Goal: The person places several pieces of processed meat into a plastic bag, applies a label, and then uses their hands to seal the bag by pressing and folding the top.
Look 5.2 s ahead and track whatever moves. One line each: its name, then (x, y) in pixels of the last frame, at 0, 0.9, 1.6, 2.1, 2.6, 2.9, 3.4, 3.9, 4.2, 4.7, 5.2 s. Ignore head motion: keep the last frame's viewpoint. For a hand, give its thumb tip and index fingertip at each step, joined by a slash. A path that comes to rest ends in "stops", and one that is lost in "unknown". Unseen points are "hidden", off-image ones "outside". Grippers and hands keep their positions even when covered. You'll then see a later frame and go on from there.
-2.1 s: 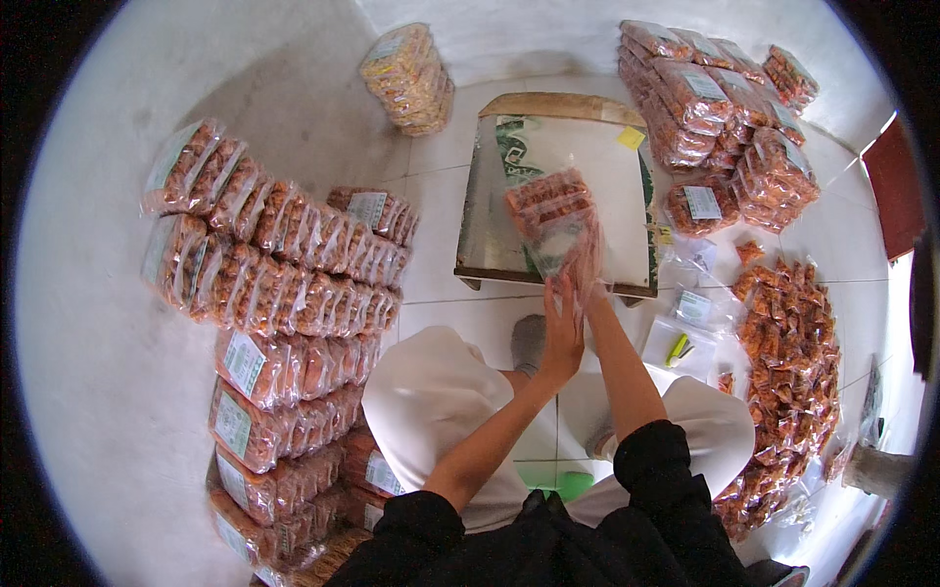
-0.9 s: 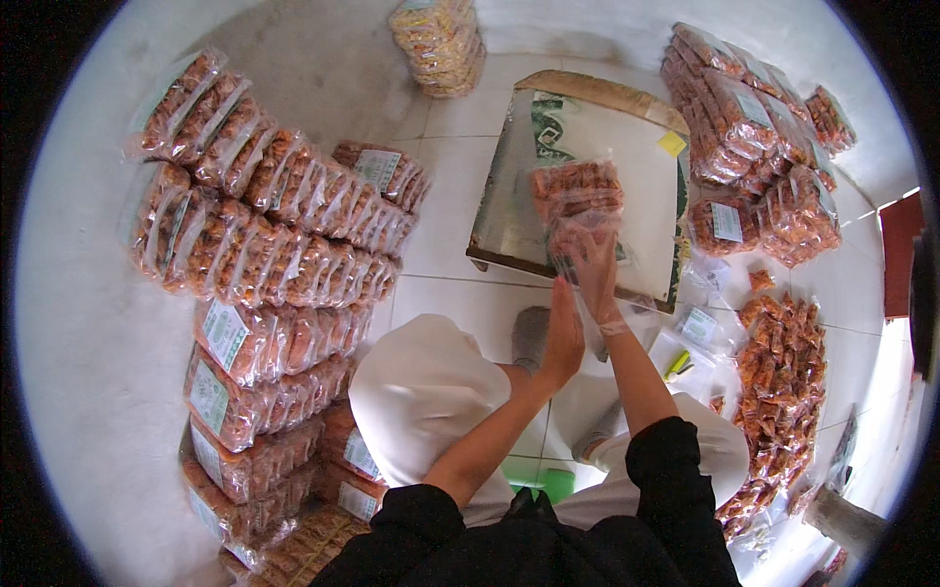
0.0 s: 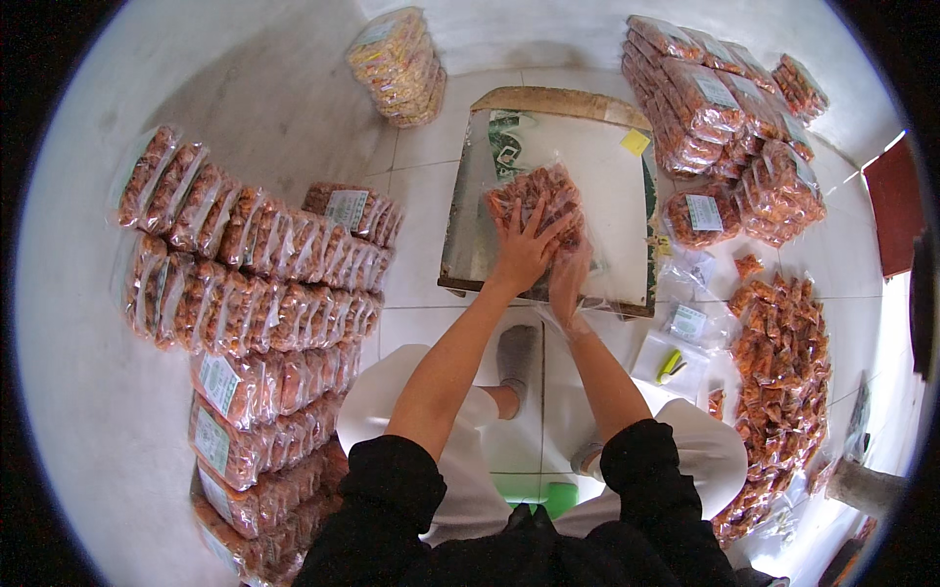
bunch of small orange meat packets: hidden hidden (689, 461) (702, 442) (737, 427) (759, 390) (719, 280) (696, 280) (700, 279) (683, 288) (624, 291)
left hand: (556, 240)/(567, 219) (726, 369)/(735, 347) (678, 456)/(701, 446) (691, 439)/(718, 427) (730, 421)/(733, 423) (770, 377)/(768, 369) (727, 293)/(714, 224) (683, 247)/(685, 214) (705, 304)/(701, 244) (684, 311)/(658, 241) (627, 242)/(622, 234)
right hand: (560, 247)/(579, 226) (757, 417)/(760, 407) (680, 478)/(703, 472) (695, 463)/(714, 450) (746, 437)/(761, 424) (769, 401)/(783, 392) (740, 294)/(733, 271) (740, 302)/(755, 277) (731, 294)/(752, 238) (688, 301)/(706, 266) (610, 324)/(646, 281)

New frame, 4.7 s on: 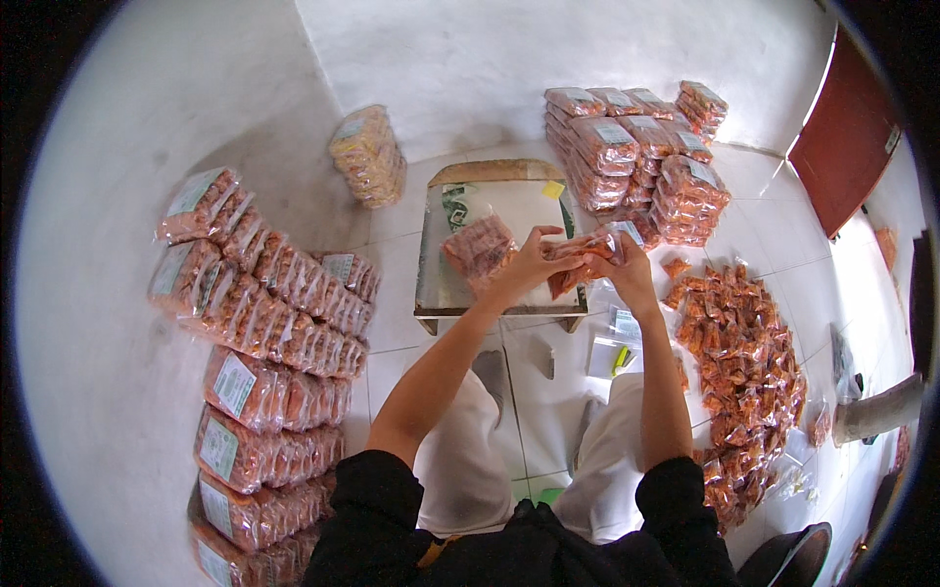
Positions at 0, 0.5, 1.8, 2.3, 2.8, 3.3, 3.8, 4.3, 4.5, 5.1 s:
bunch of small orange meat packets: (583, 258) (540, 266) (561, 351) (548, 346) (501, 304) (485, 281) hidden hidden hidden hidden
left hand: (584, 268)/(564, 238) (532, 233)/(532, 234) (518, 332)/(512, 310) (516, 325)/(511, 304) (469, 290)/(460, 289) (497, 282)/(466, 279) (497, 293)/(468, 292) (538, 257)/(500, 242) (635, 279)/(614, 246) (666, 394)/(680, 376)
right hand: (586, 262)/(596, 240) (537, 291)/(550, 253) (558, 362)/(570, 348) (544, 351)/(559, 339) (506, 318)/(516, 293) (494, 298)/(497, 280) (493, 317)/(498, 284) (578, 356)/(578, 331) (664, 328)/(667, 314) (664, 439)/(680, 425)

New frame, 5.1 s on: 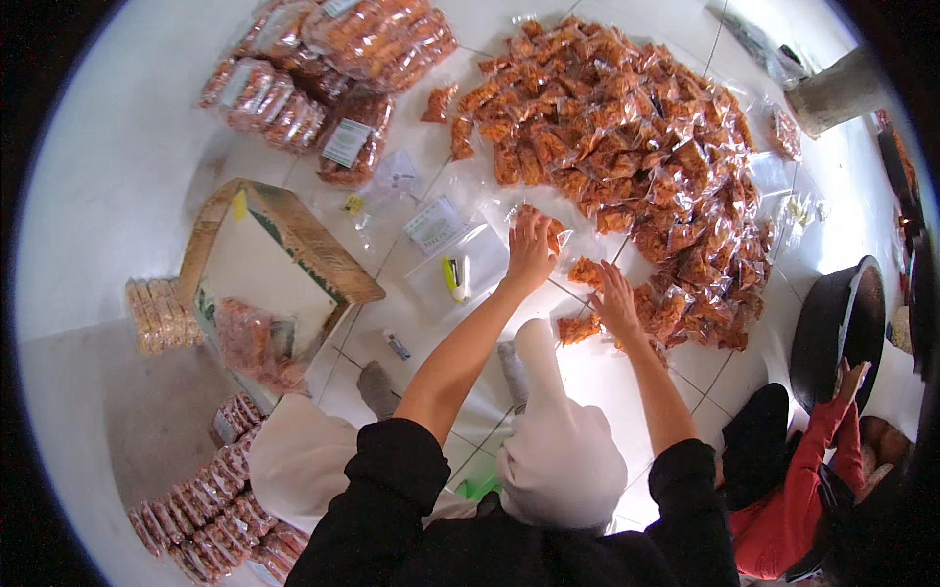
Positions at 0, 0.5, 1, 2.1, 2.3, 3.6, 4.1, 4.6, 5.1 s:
pair of small orange meat packets: (540, 230) (566, 220) (515, 214) (205, 393) (205, 393) (353, 349) (309, 334) (315, 324) hidden
left hand: (549, 249)/(546, 218) (561, 233)/(568, 202) (496, 243)/(493, 198) (178, 400)/(191, 373) (176, 391)/(184, 358) (305, 348)/(287, 332) (281, 361)/(264, 367) (276, 339)/(259, 363) (296, 253)/(241, 268)
right hand: (590, 294)/(598, 264) (585, 253)/(594, 243) (526, 220)/(503, 194) (238, 422)/(193, 398) (233, 418)/(183, 399) (340, 358)/(333, 345) (306, 349)/(292, 320) (313, 348)/(284, 318) (403, 322)/(391, 288)

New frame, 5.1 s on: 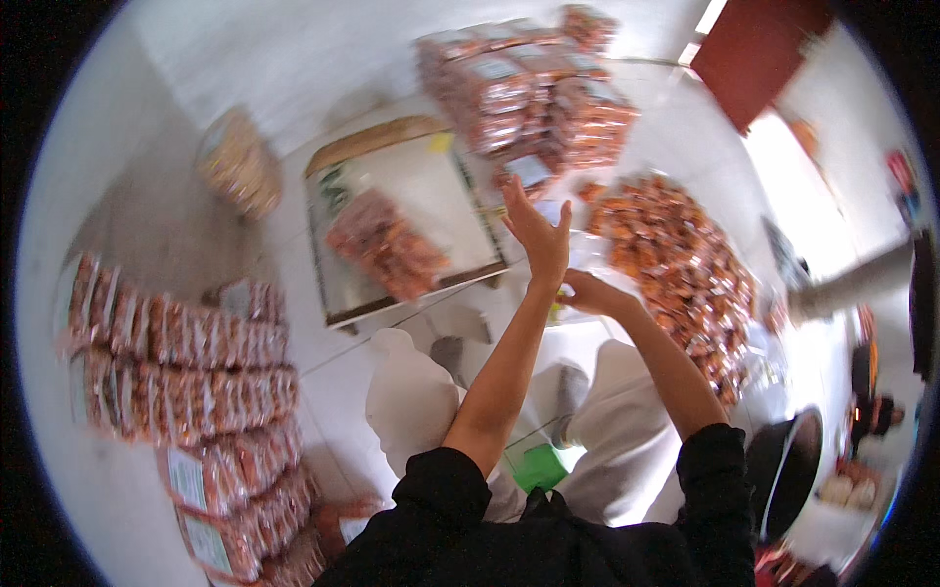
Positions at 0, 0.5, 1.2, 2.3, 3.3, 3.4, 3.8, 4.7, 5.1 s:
bunch of small orange meat packets: hidden (655, 388) (629, 385) (666, 308) (467, 199) (462, 201) (405, 251) (537, 279) (492, 318)
left hand: (570, 209)/(517, 183) (663, 328)/(660, 289) (617, 390)/(633, 368) (638, 263)/(650, 280) (379, 195)/(427, 197) (384, 193)/(430, 194) (375, 199)/(378, 186) (453, 261)/(415, 224) (458, 296)/(440, 267)
right hand: (557, 303)/(553, 279) (703, 352)/(703, 345) (632, 397)/(647, 381) (659, 328)/(657, 309) (479, 209)/(493, 178) (458, 225)/(476, 179) (410, 275)/(408, 199) (517, 289)/(533, 266) (487, 331)/(494, 306)

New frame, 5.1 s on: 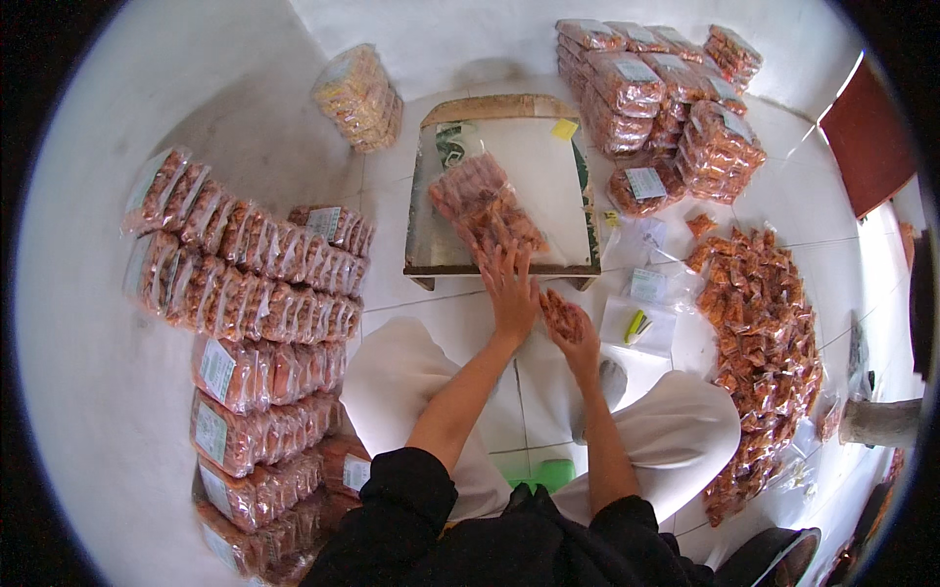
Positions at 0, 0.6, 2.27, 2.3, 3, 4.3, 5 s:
bunch of small orange meat packets: (561, 316) (546, 278) (547, 276) (549, 275) (536, 274) (541, 268) hidden
left hand: (535, 283)/(526, 249) (532, 268)/(528, 242) (512, 226)/(518, 202) (513, 227)/(519, 203) (512, 231)/(520, 205) (531, 254)/(534, 238) (524, 236)/(534, 217)
right hand: (553, 328)/(568, 305) (544, 291)/(557, 261) (550, 294)/(568, 271) (550, 290)/(569, 267) (530, 291)/(552, 268) (550, 264)/(552, 247) (549, 228)/(553, 215)

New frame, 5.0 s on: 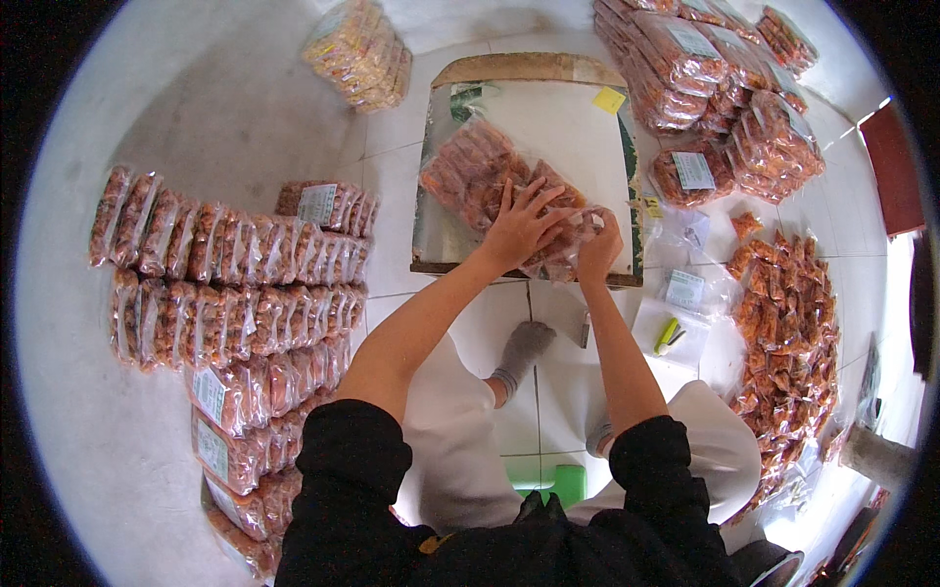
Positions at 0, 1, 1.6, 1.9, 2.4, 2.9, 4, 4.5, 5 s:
left hand: (558, 230)/(572, 210) (566, 243)/(581, 225) (566, 228)/(558, 182) (565, 229)/(562, 186) (564, 228)/(562, 186) (555, 214)/(555, 182) (534, 214)/(533, 181) (546, 215)/(547, 181) (561, 209)/(567, 179)
right hand: (587, 222)/(593, 206) (564, 261)/(570, 231) (565, 231)/(570, 213) (571, 227)/(584, 214) (579, 226)/(583, 203) (560, 272)/(578, 259) (547, 259)/(557, 234) (554, 257)/(569, 232) (558, 251)/(572, 224)

